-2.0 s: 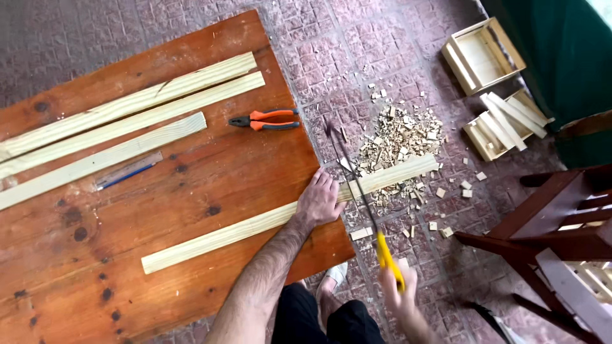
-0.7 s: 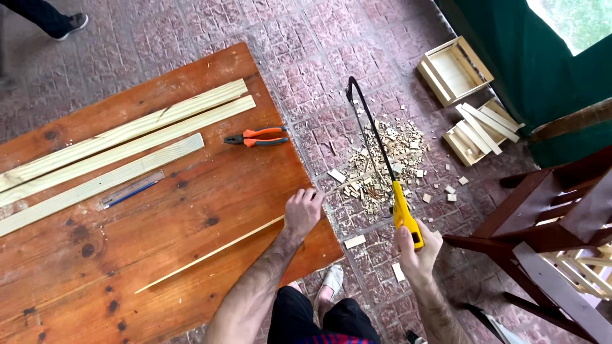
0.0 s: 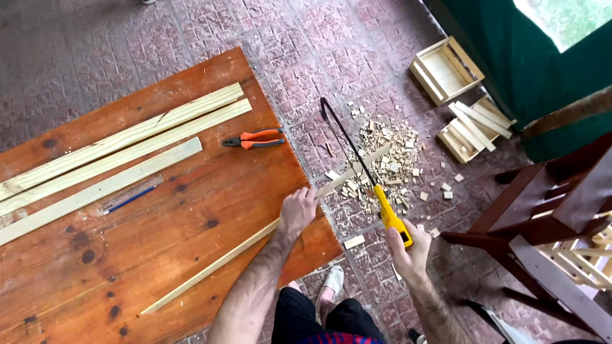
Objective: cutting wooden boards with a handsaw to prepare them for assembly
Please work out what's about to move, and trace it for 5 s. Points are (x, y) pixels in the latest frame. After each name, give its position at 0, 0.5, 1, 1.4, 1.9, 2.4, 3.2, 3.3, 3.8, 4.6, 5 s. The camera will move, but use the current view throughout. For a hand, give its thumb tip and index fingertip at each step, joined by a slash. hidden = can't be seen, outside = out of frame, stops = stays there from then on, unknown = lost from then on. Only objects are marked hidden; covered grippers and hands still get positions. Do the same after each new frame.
hacksaw with yellow handle: (371, 179) (357, 190) (338, 201) (344, 213) (347, 220) (335, 204) (308, 169) (306, 167) (305, 166) (311, 175) (320, 187)
left hand: (319, 199)/(313, 197) (321, 208)/(311, 194) (325, 211)/(315, 194) stops
right hand: (391, 227)/(389, 243) (376, 231)/(373, 248) (356, 245)/(355, 257) (364, 253)/(364, 272) (365, 259)/(366, 279) (345, 242)/(346, 248) (313, 188)/(316, 183) (309, 181)/(312, 177) (309, 180)/(312, 177) (319, 198)/(323, 193) (329, 217)/(333, 211)

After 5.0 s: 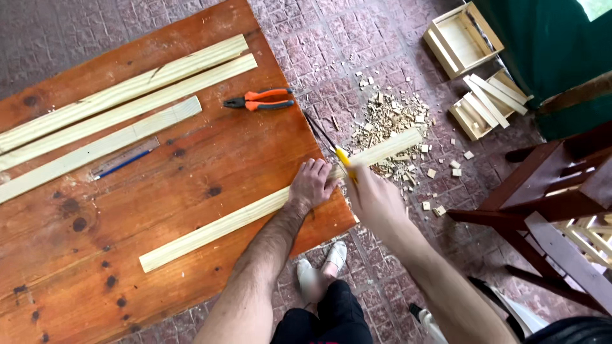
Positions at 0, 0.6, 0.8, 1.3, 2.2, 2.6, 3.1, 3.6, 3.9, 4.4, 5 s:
hacksaw with yellow handle: (337, 149) (337, 142) (357, 180) (361, 203) (345, 166) (345, 153) (346, 167) (356, 182) (342, 152) (346, 161) (355, 181)
right hand: (346, 183)/(350, 177) (347, 183)/(350, 171) (376, 230)/(375, 214) (381, 245)/(382, 261) (365, 208)/(362, 228) (366, 197)/(361, 219) (366, 212)/(362, 226) (375, 224)/(370, 242) (359, 193)/(358, 214) (360, 206)/(360, 225) (369, 220)/(367, 238)

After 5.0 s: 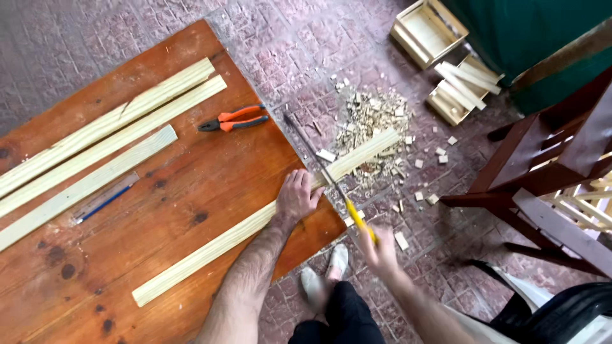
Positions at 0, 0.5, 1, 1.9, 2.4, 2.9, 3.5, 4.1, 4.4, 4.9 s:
hacksaw with yellow handle: (339, 190) (324, 160) (331, 168) (334, 181) (343, 195) (346, 201) (332, 176) (328, 173) (326, 154) (324, 161)
right hand: (359, 228)/(359, 245) (350, 204)/(350, 224) (356, 211)/(354, 229) (355, 222)/(353, 242) (358, 234)/(358, 255) (367, 241)/(371, 261) (354, 216)/(355, 236) (346, 214)/(349, 235) (347, 198)/(347, 217) (346, 206)/(348, 224)

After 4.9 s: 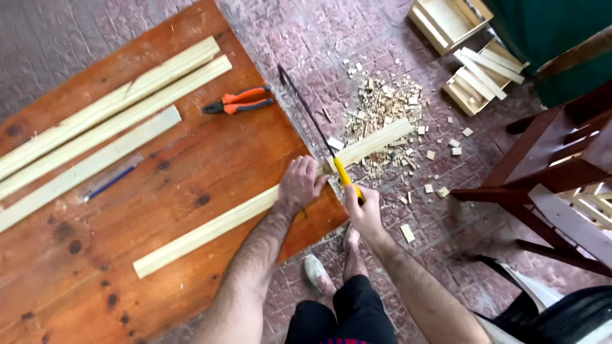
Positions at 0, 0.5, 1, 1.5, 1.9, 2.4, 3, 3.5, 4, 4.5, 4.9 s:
hacksaw with yellow handle: (329, 148) (337, 159) (336, 164) (341, 170) (349, 181) (371, 158) (383, 162) (360, 160) (339, 165) (350, 180) (345, 170)
left hand: (330, 180)/(316, 171) (331, 179)/(316, 170) (331, 178)/(316, 170) (333, 181)/(318, 170) (333, 183)/(319, 169) (329, 177)/(320, 168) (328, 179)/(324, 171) (327, 174)/(316, 158) stops
right hand: (351, 195)/(352, 214) (357, 200)/(356, 222) (360, 206)/(358, 226) (363, 209)/(359, 229) (369, 224)/(363, 242) (400, 211)/(391, 233) (412, 211)/(404, 236) (386, 205)/(380, 228) (367, 203)/(365, 222) (373, 222)/(378, 241) (369, 211)/(371, 228)

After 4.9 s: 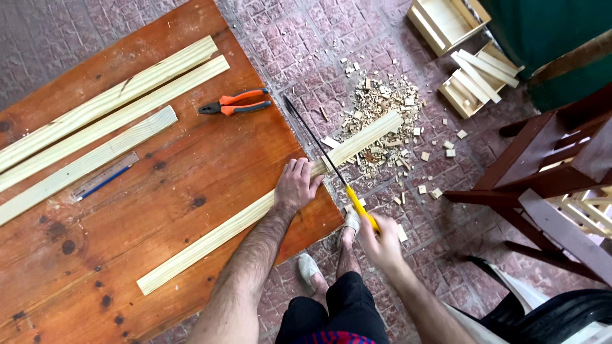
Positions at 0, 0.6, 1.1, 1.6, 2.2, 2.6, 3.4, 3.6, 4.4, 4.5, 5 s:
hacksaw with yellow handle: (339, 176) (331, 162) (330, 160) (322, 149) (342, 185) (333, 168) (328, 152) (341, 176) (323, 162) (320, 157) (326, 164)
right hand: (362, 217)/(363, 235) (353, 203)/(352, 221) (349, 198)/(349, 218) (344, 190)/(344, 210) (364, 219)/(364, 239) (355, 212)/(358, 230) (349, 198)/(350, 216) (357, 215)/(359, 237) (345, 205)/(347, 223) (341, 201)/(343, 218) (349, 206)/(350, 226)

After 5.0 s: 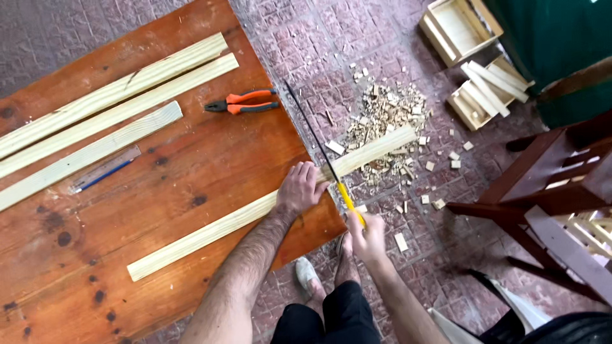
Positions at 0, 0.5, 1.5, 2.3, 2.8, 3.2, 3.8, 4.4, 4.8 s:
hacksaw with yellow handle: (333, 171) (337, 168) (353, 193) (343, 174) (347, 178) (345, 176) (344, 173) (358, 205) (352, 196)
right hand: (354, 216)/(354, 236) (355, 210)/(356, 231) (369, 230)/(367, 254) (360, 215)/(363, 236) (365, 221)/(365, 240) (363, 217)/(363, 237) (364, 213)/(360, 233) (376, 247)/(372, 269) (371, 235)/(368, 252)

